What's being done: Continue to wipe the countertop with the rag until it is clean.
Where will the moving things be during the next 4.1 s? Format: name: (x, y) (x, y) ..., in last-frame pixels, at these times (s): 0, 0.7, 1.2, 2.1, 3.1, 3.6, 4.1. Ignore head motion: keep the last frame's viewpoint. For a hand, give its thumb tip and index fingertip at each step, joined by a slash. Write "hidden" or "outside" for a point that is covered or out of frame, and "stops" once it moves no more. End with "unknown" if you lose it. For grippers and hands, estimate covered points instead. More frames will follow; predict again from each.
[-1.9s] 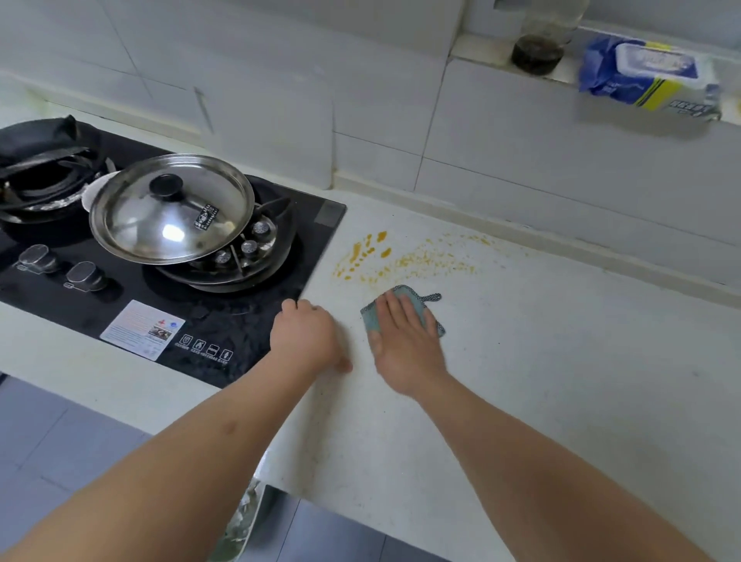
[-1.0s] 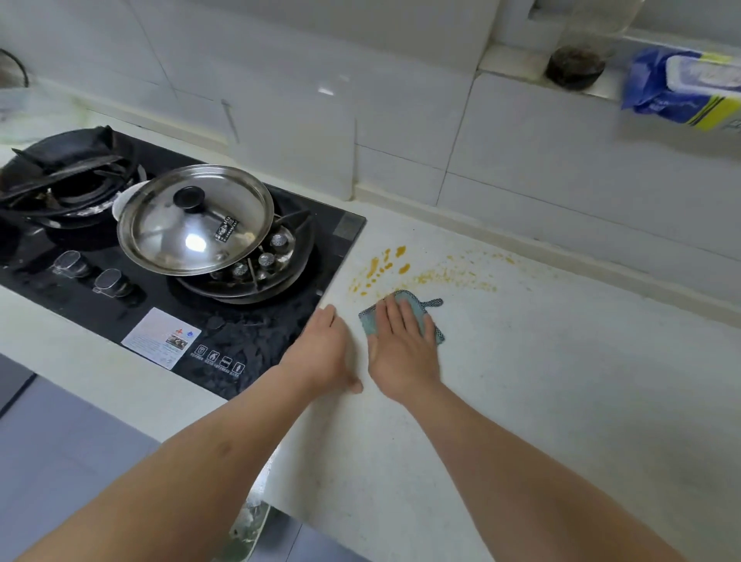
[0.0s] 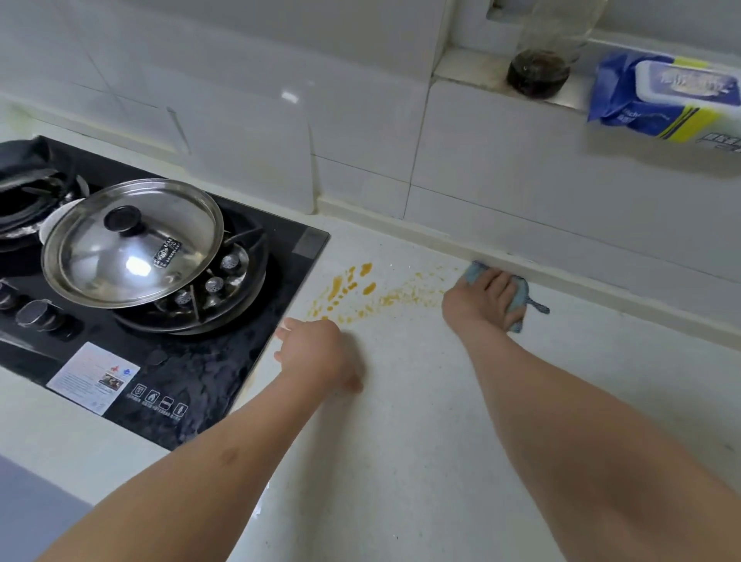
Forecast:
blue-green rag: (496, 292) (366, 308) (391, 261) (308, 338) (232, 374) (310, 430) (285, 415)
left hand: (350, 383)/(315, 350) (360, 387)/(322, 367) (309, 401)/(297, 378) (286, 395)/(274, 400) (167, 448)/(158, 456) (174, 506)/(156, 496) (177, 508)/(140, 504)
right hand: (468, 286)/(497, 274) (363, 334)/(344, 306) (372, 270)/(376, 254) (301, 378)/(276, 346) (227, 407)/(206, 379) (307, 456)/(279, 461) (252, 443)/(269, 393)

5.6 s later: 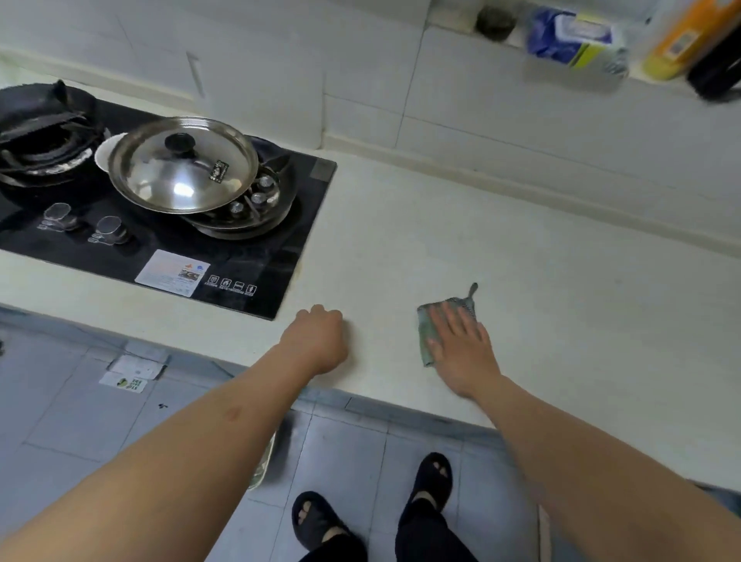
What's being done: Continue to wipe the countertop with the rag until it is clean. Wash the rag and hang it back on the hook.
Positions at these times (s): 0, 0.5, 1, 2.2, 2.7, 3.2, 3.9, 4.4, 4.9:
blue-green rag: (446, 321) (396, 335) (572, 411) outside outside outside outside outside outside
left hand: (331, 334)/(331, 327) (393, 336)/(387, 319) (486, 389)/(490, 356) outside outside outside outside outside outside
right hand: (435, 333)/(438, 303) (362, 379)/(353, 363) (560, 425)/(556, 390) outside outside outside outside outside outside

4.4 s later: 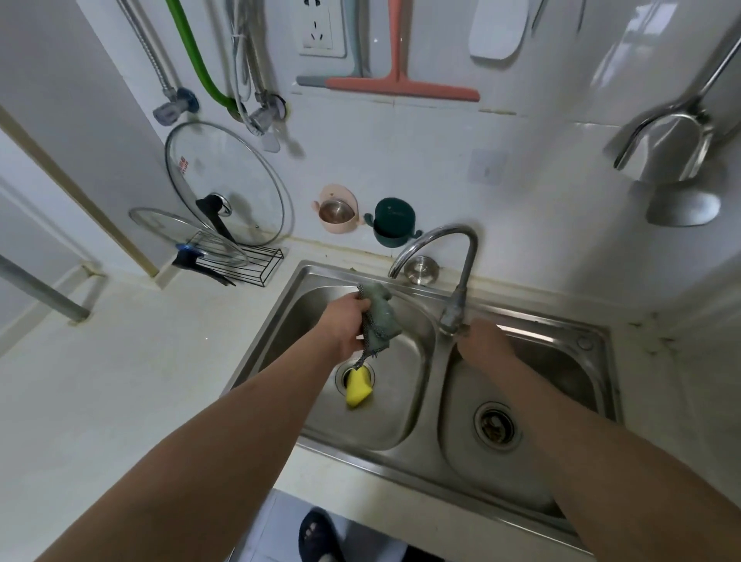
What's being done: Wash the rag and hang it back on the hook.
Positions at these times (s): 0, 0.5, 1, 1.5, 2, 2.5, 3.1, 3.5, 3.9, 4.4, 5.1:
blue-green rag: (377, 319) (395, 310) (360, 316) (395, 326) (393, 323) (368, 313) (399, 317) (398, 329) (372, 307) (356, 322) (365, 325)
left hand: (366, 307)/(381, 299) (371, 312)/(387, 302) (340, 305)/(347, 302) (391, 303)/(403, 303) (389, 298)/(399, 302) (370, 281)/(387, 304) (391, 297)/(392, 299) (388, 304)/(384, 305) (354, 301)/(357, 314) (316, 321)/(311, 336) (339, 334)/(333, 340)
right hand: (467, 339)/(468, 339) (421, 307)/(418, 284) (367, 282)/(369, 290) (393, 314)/(384, 304) (392, 325)/(386, 325) (360, 284)/(366, 299) (403, 313)/(395, 306) (390, 308)/(389, 320) (392, 300)/(391, 300) (396, 295)/(394, 300) (393, 305)/(388, 297)

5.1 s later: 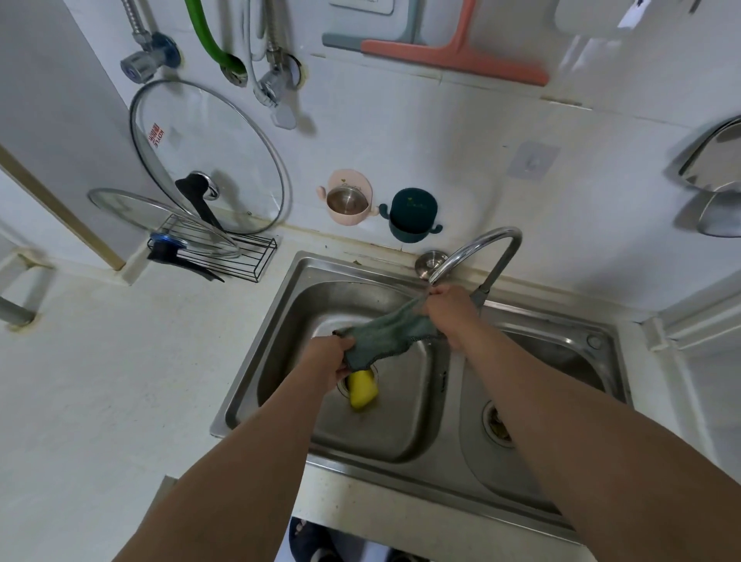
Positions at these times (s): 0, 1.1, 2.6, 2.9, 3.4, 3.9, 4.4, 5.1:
blue-green rag: (388, 333) (389, 330) (401, 316) (402, 324) (397, 317) (392, 311) (354, 289) (355, 270)
left hand: (357, 342)/(347, 346) (379, 312)/(380, 313) (396, 304)/(398, 303) (400, 297)/(424, 323) (438, 295)/(437, 291) (393, 303)/(384, 300) (375, 311)/(375, 301) (370, 321)/(363, 314)
right hand: (421, 311)/(417, 303) (378, 308)/(373, 301) (409, 313)/(401, 306) (421, 323)/(407, 305) (483, 331)/(483, 334) (402, 314)/(381, 301) (365, 302)/(350, 271) (365, 292)/(370, 282)

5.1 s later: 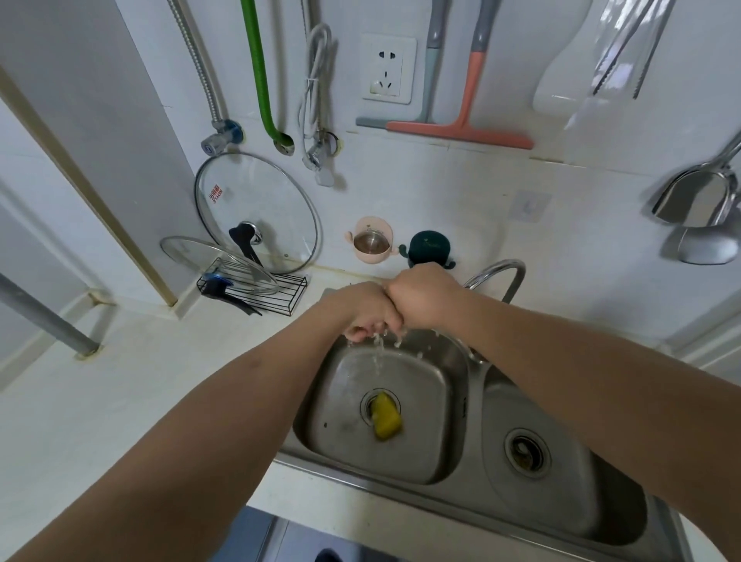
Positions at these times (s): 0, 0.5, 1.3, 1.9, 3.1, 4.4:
blue-green rag: (385, 296) (387, 281) (401, 272) (412, 266) (403, 285) (437, 213)
left hand: (398, 339)/(393, 332) (407, 313)/(384, 302) (395, 289)/(394, 299) (398, 293)/(391, 286) (396, 307)/(394, 288) (442, 162)/(449, 177)
right hand: (393, 315)/(397, 306) (415, 301)/(377, 255) (430, 289)/(435, 294) (420, 279)/(422, 286) (404, 308)/(406, 301) (465, 183)/(470, 194)

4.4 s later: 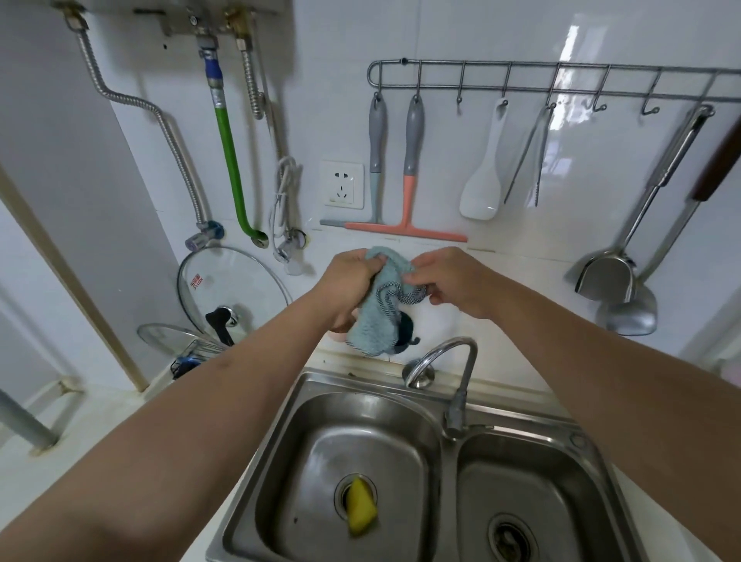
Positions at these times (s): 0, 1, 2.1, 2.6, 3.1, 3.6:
blue-green rag: (382, 301) (376, 257) (529, 237) (587, 266) (574, 226) (582, 235)
left hand: (384, 259)/(390, 271) (358, 208)/(351, 215) (559, 160)/(568, 154) (613, 131)/(618, 134) (592, 127)/(606, 127) (580, 129)/(590, 122)
right hand: (402, 277)/(409, 284) (419, 247)/(427, 258) (576, 125)/(591, 115) (609, 151)/(627, 132) (619, 117)/(607, 128) (625, 119)/(624, 124)

